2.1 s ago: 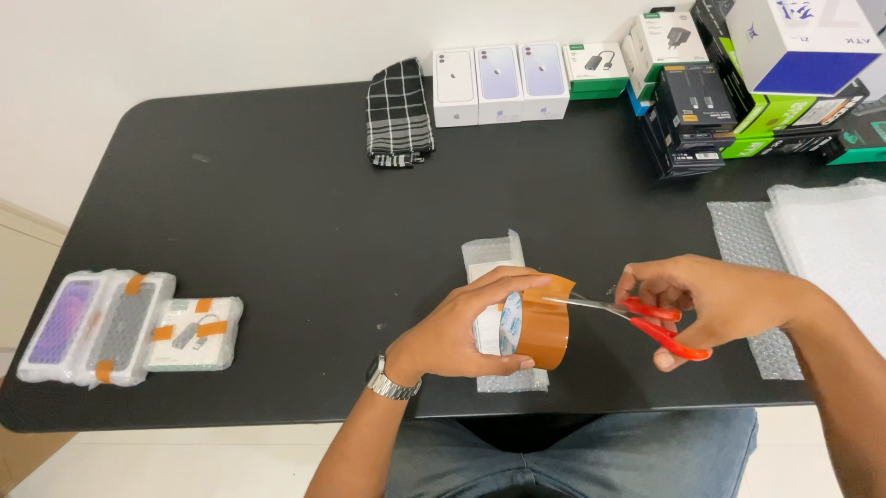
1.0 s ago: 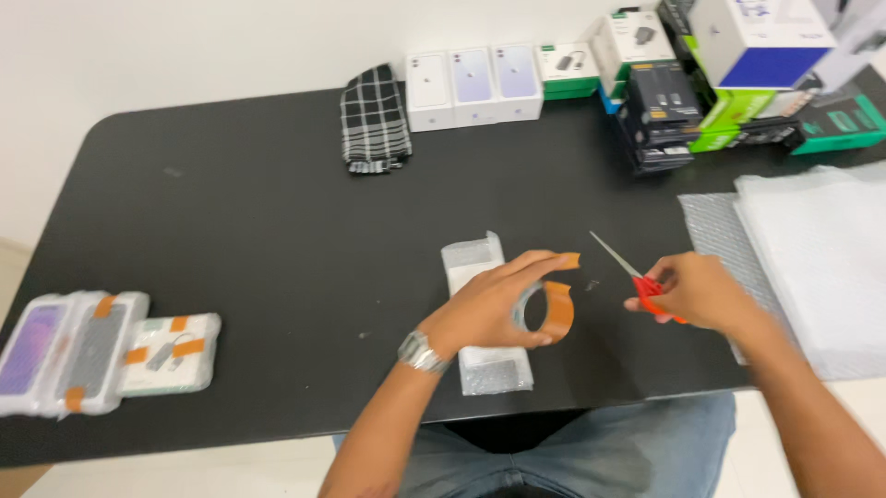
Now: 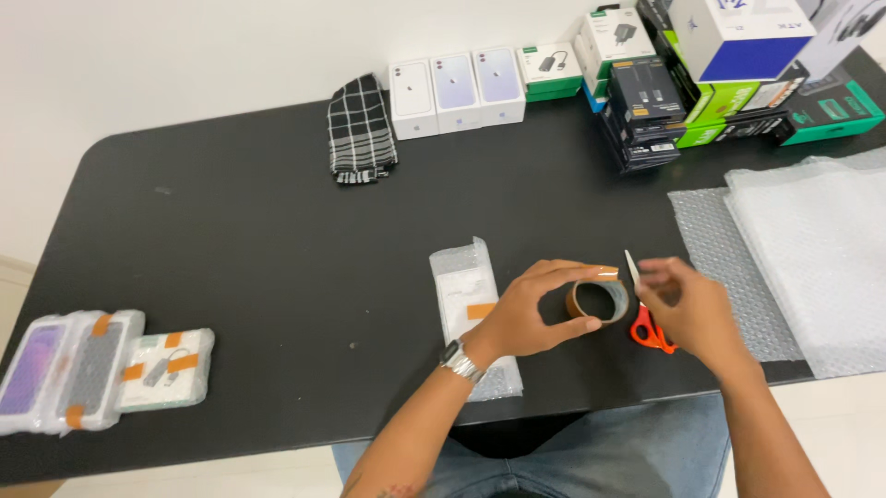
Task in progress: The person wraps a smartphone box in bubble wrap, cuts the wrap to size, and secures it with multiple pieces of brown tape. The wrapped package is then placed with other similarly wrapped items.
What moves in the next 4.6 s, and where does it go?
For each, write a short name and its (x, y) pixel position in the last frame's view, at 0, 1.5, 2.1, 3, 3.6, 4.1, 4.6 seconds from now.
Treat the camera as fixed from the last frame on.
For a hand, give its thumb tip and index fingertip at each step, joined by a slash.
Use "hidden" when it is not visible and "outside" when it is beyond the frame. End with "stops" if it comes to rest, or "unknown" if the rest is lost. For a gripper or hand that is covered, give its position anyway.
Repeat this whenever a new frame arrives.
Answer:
bubble-wrapped white smartphone box: (471, 313) (471, 313) (469, 323) (472, 322) (477, 340) (474, 349) (474, 354)
strip of brown tape: (605, 274) (506, 280) (513, 258) (517, 247) (529, 281) (520, 293) (504, 303)
left hand: (597, 323)/(606, 275) (495, 328)/(500, 279) (452, 305)/(439, 292) (456, 315)/(436, 281) (464, 352)/(449, 318) (465, 357)/(459, 338) (467, 350)/(459, 344)
right hand: (638, 302)/(643, 278) (541, 301)/(522, 282) (497, 310)/(509, 267) (492, 304)/(516, 258) (503, 346)/(528, 311) (508, 356)/(515, 330) (507, 355)/(510, 338)

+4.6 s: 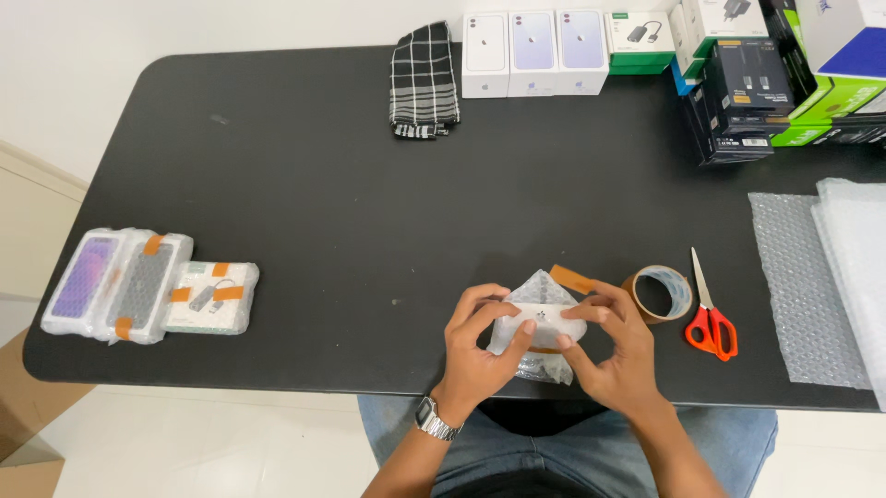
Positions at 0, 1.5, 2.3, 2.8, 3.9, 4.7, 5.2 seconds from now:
left hand: (530, 321)/(520, 314) (537, 307)/(519, 313) (527, 299)/(526, 259) (526, 299)/(548, 276) (558, 314)/(567, 289) (558, 319)/(567, 310) (558, 326)/(558, 311)
right hand: (565, 333)/(571, 316) (562, 318)/(570, 307) (567, 304)/(586, 272) (561, 303)/(558, 286) (568, 316)/(562, 287) (560, 316)/(564, 293) (552, 322)/(565, 293)

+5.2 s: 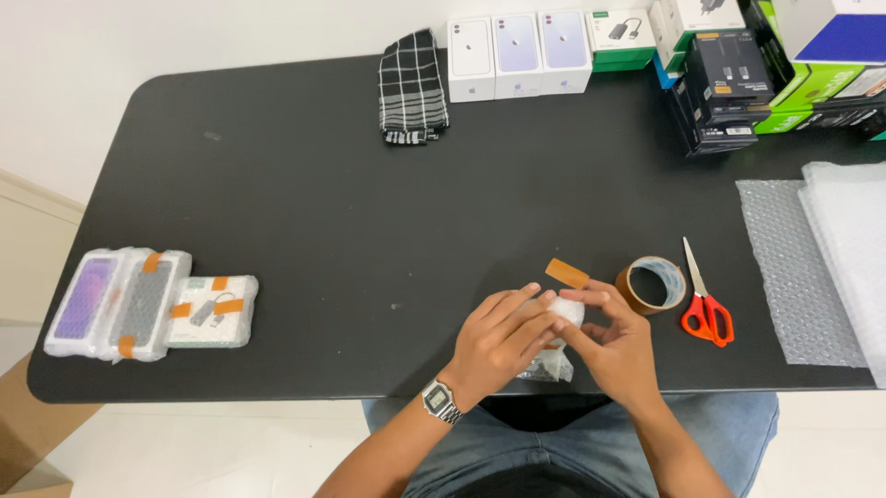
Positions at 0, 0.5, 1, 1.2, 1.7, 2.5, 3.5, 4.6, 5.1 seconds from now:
bubble-wrapped white smartphone box: (551, 333) (536, 329) (537, 272) (534, 257) (533, 259) (531, 260) (528, 261) (530, 259) (523, 258)
strip of brown tape: (568, 273) (560, 262) (568, 208) (566, 187) (563, 194) (550, 192) (560, 251) (541, 249) (527, 246)
left hand: (558, 327)/(558, 312) (533, 324)/(541, 303) (530, 261)/(539, 239) (530, 237)/(539, 218) (528, 226)/(537, 223) (540, 259)/(556, 232) (542, 267)/(554, 234) (536, 263)/(553, 232) (523, 266)/(532, 220)
right hand: (553, 323)/(564, 293) (552, 305)/(560, 279) (551, 249)/(563, 224) (550, 222)/(561, 198) (552, 238)/(558, 213) (544, 244)/(566, 183) (556, 252)/(588, 237) (543, 246)/(577, 250) (533, 244)/(535, 244)

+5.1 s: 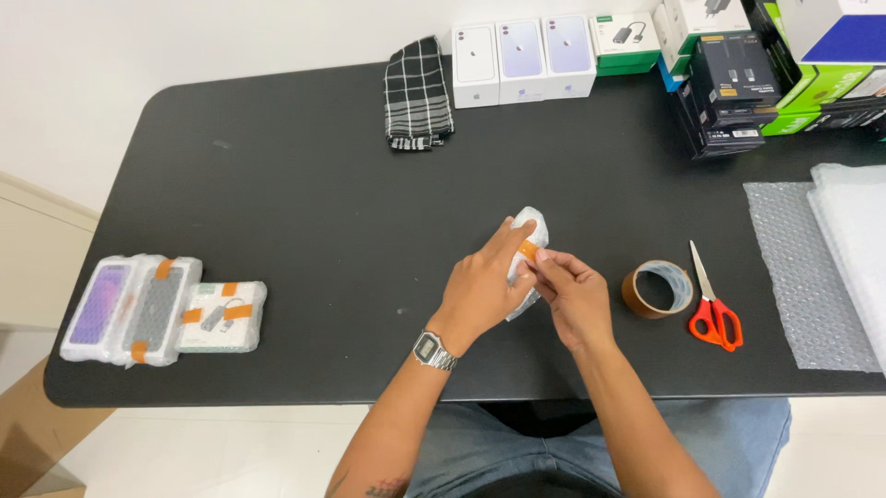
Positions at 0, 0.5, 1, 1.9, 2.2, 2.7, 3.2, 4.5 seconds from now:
bubble-wrapped white smartphone box: (525, 263) (528, 264) (521, 265) (537, 251) (526, 292) (538, 301) (525, 313) (527, 284)
strip of brown tape: (529, 250) (528, 250) (520, 249) (518, 298) (534, 345) (556, 359) (555, 373) (535, 341)
left hand: (525, 270)/(533, 225) (525, 272)/(534, 228) (522, 266)/(528, 225) (514, 299)/(468, 254) (505, 277)/(492, 255) (479, 242)/(482, 231) (476, 225)/(486, 223) (507, 278)/(497, 260)
right hand: (535, 249)/(537, 249) (527, 252)/(530, 254) (523, 252)/(530, 268) (552, 274)/(556, 261) (545, 304)/(545, 278) (559, 312)/(553, 283) (552, 327)/(540, 295) (552, 304)/(560, 276)

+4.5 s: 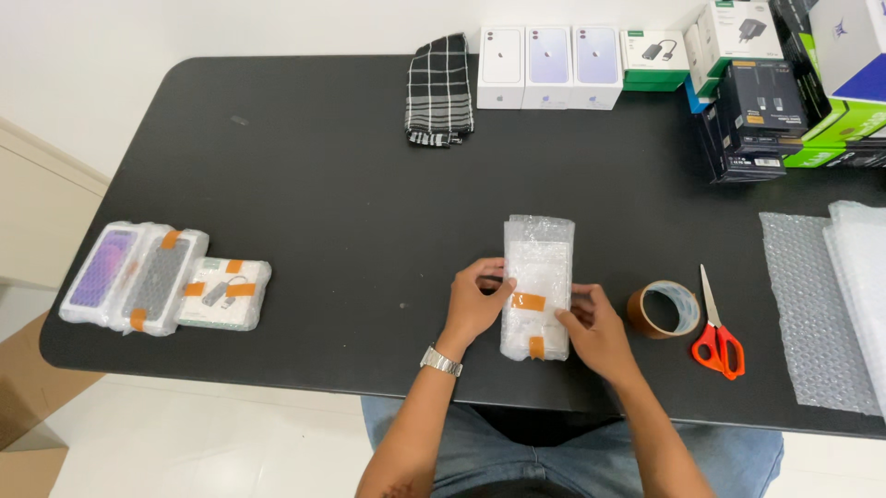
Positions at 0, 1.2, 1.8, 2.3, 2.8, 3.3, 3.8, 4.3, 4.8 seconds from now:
brown packing tape roll: (663, 310) (693, 325) (697, 351) (690, 350) (676, 339) (680, 343) (697, 354) (696, 369) (683, 354)
bubble-wrapped white smartphone box: (536, 289) (559, 285) stops
left hand: (515, 282)/(506, 263) (690, 357)/(698, 293) (696, 393)/(728, 323) (698, 392)/(710, 324) (688, 385)/(684, 318) (693, 389)/(682, 325) (705, 405)/(742, 309) (705, 420)/(742, 343) (695, 390)/(717, 313)
right hand: (557, 312)/(567, 286) (722, 344)/(733, 320) (710, 331)/(714, 331) (710, 326)/(719, 333) (702, 318)/(709, 320) (707, 322)/(708, 321) (737, 332)/(726, 313) (743, 349)/(769, 277) (716, 344)/(742, 320)

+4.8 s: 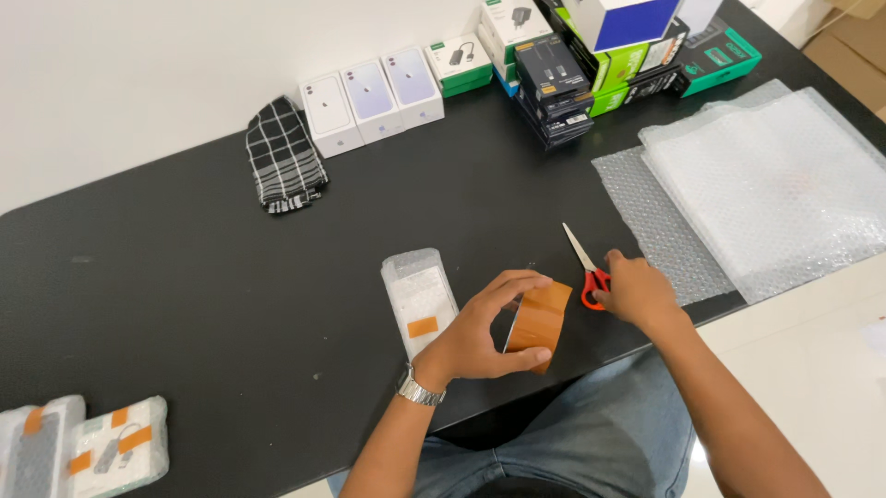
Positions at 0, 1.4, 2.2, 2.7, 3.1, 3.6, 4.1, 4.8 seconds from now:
brown packing tape roll: (533, 331) (536, 337) (538, 341) (548, 304) (584, 280) (559, 278) stops
red-handled scissors: (592, 273) (621, 322) (638, 322) (667, 301) (634, 285) (607, 284) stops
strip of brown tape: hidden hidden (561, 295) (569, 260) (563, 260) (557, 261) (504, 265) (461, 244)
left hand: (552, 359)/(550, 282) (545, 383)/(550, 287) (546, 386)/(556, 287) (570, 331)/(580, 258) (581, 311)/(601, 245) (566, 317)/(552, 247) (510, 334)/(494, 252) (404, 293)/(381, 292)
right hand: (595, 292)/(607, 262) (636, 377)/(613, 321) (647, 371)/(654, 334) (651, 336)/(660, 319) (631, 308)/(645, 292) (603, 295)/(605, 264) (528, 310)/(516, 273) (453, 300)/(458, 254)

